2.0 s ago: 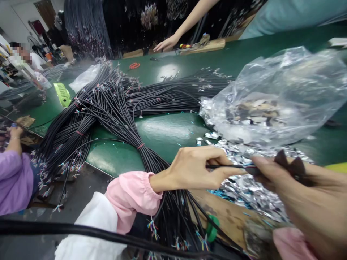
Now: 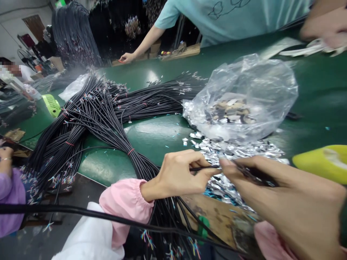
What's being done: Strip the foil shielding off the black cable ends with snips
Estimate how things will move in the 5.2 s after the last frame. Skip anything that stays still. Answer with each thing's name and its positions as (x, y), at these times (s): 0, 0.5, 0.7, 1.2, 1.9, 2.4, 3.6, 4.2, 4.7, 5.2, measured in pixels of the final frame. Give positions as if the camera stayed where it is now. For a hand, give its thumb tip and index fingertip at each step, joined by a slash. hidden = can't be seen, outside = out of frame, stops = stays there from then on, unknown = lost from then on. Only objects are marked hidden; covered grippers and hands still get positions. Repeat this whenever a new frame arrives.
small dark metal snips: (255, 176) (255, 173) (252, 172) (246, 168) (240, 161) (241, 161) stops
black cable: (203, 168) (203, 168) (201, 168) (202, 166) (201, 159) (201, 159) (202, 163) stops
left hand: (218, 171)/(205, 175) (224, 170)/(205, 174) (224, 171)/(204, 174) (230, 169)/(203, 173) (221, 163)/(204, 167) stops
right hand: (222, 163)/(227, 171) (226, 157)/(227, 170) (226, 157)/(226, 170) (229, 159)/(227, 168) (227, 154)/(229, 164) (228, 157)/(228, 166) (230, 158)/(232, 167) (227, 155)/(230, 166) stops

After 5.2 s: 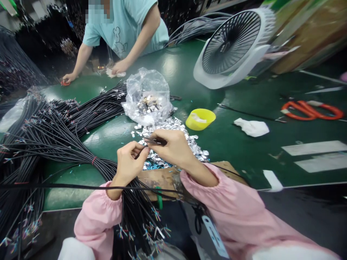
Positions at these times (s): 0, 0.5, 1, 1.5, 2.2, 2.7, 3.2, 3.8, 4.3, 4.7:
small dark metal snips: (156, 141) (156, 141) (154, 139) (155, 146) (157, 145) (159, 146) (161, 145) (158, 139) (164, 136) (156, 140)
black cable: (139, 152) (140, 152) (137, 150) (132, 147) (127, 150) (128, 150) (129, 145) (134, 151) stops
left hand: (148, 148)/(143, 155) (148, 147)/(144, 155) (148, 146)/(145, 152) (138, 144)/(138, 147) (133, 146)/(133, 147) (134, 146)/(135, 147) (135, 144)/(135, 145) (145, 147)/(142, 153) (146, 149)/(145, 152) (146, 147)/(141, 155)
right hand: (149, 141)/(153, 147) (149, 141)/(153, 147) (148, 141)/(151, 145) (145, 143)/(150, 150) (142, 143)/(136, 143) (142, 142)/(136, 144) (144, 140)/(138, 141) (139, 142)/(146, 145) (144, 140)/(156, 150) (142, 139)/(154, 148)

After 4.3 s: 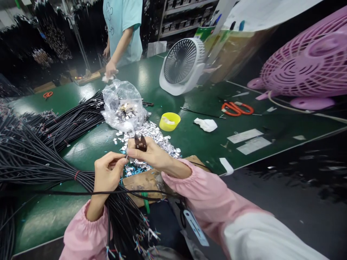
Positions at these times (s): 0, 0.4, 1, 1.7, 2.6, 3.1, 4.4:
small dark metal snips: (140, 144) (135, 148) (135, 145) (152, 129) (139, 141) (139, 145) (136, 148)
left hand: (127, 157)/(127, 161) (127, 155)/(124, 164) (124, 155)/(122, 164) (125, 155)/(120, 163) (127, 155)/(124, 159) (126, 154)/(122, 160) (129, 156)/(122, 163)
right hand: (123, 150)/(136, 158) (123, 148)/(134, 156) (122, 145)/(131, 153) (133, 130)/(136, 138) (127, 144)/(129, 147) (127, 148)/(129, 152) (125, 148)/(125, 150)

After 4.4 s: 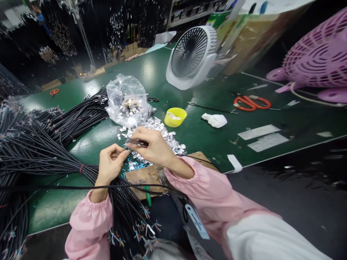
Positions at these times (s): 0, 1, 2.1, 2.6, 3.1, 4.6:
small dark metal snips: (139, 143) (144, 137) (141, 136) (142, 147) (143, 147) (146, 149)
black cable: (119, 154) (120, 153) (118, 156) (111, 154) (112, 153) (121, 157)
left hand: (131, 150)/(124, 157) (128, 148)/(126, 154) (126, 150)/(126, 156) (117, 149)/(118, 154) (118, 149)/(120, 154) (130, 154)/(127, 161)
right hand: (127, 143)/(128, 144) (125, 142)/(132, 147) (124, 144)/(135, 149) (126, 146)/(119, 148) (127, 145)/(121, 149) (130, 148)/(135, 156)

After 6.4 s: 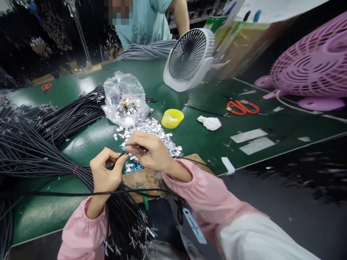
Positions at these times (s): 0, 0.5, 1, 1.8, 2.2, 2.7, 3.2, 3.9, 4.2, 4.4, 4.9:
small dark metal snips: (142, 149) (170, 132) (137, 145) (138, 156) (143, 145) (136, 152) (147, 157) (149, 150) (141, 157) (136, 156) (139, 171)
black cable: (116, 159) (119, 156) (120, 154) (122, 154) (119, 154) (117, 156) (118, 157) (118, 156) (118, 156) (118, 156) (115, 159)
left hand: (126, 154)/(122, 163) (128, 151)/(120, 172) (126, 152)/(124, 160) (125, 153)/(121, 160) (126, 153)/(121, 161) (122, 149)/(121, 158) (123, 151)/(124, 162) (122, 151)/(123, 164) (123, 151)/(123, 166) (123, 151)/(123, 167) (125, 152)/(120, 168)
right hand: (126, 146)/(130, 151) (143, 133)/(142, 140) (136, 142)/(129, 142) (127, 144)/(130, 151) (130, 139)/(132, 146) (131, 145)/(127, 147) (132, 153)/(132, 160) (130, 147)/(132, 147) (133, 147)/(129, 150) (136, 145)/(129, 149) (130, 163)/(134, 170)

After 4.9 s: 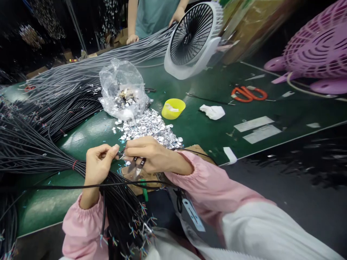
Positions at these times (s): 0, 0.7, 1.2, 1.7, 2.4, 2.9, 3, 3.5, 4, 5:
small dark metal snips: (137, 165) (145, 133) (141, 131) (143, 129) (148, 135) (151, 140) (151, 140) (151, 150) (153, 142) (149, 138)
black cable: (112, 153) (115, 151) (119, 153) (121, 152) (125, 150) (122, 149) (123, 148) (121, 147) (117, 150) (119, 153)
left hand: (122, 146)/(118, 162) (122, 148)/(118, 155) (126, 148)/(123, 155) (129, 149)/(125, 157) (125, 145)/(123, 165) (122, 144)/(121, 164) (123, 144)/(122, 163) (123, 143)/(125, 157) (123, 146)/(123, 153) (125, 149)/(126, 155)
right hand: (127, 157)/(132, 164) (129, 132)/(138, 141) (125, 141)/(131, 142) (127, 139)/(133, 145) (140, 128)/(141, 135) (128, 139)/(124, 132) (128, 141)/(125, 136) (133, 142)/(127, 140) (131, 141)/(128, 137) (129, 143)/(122, 137)

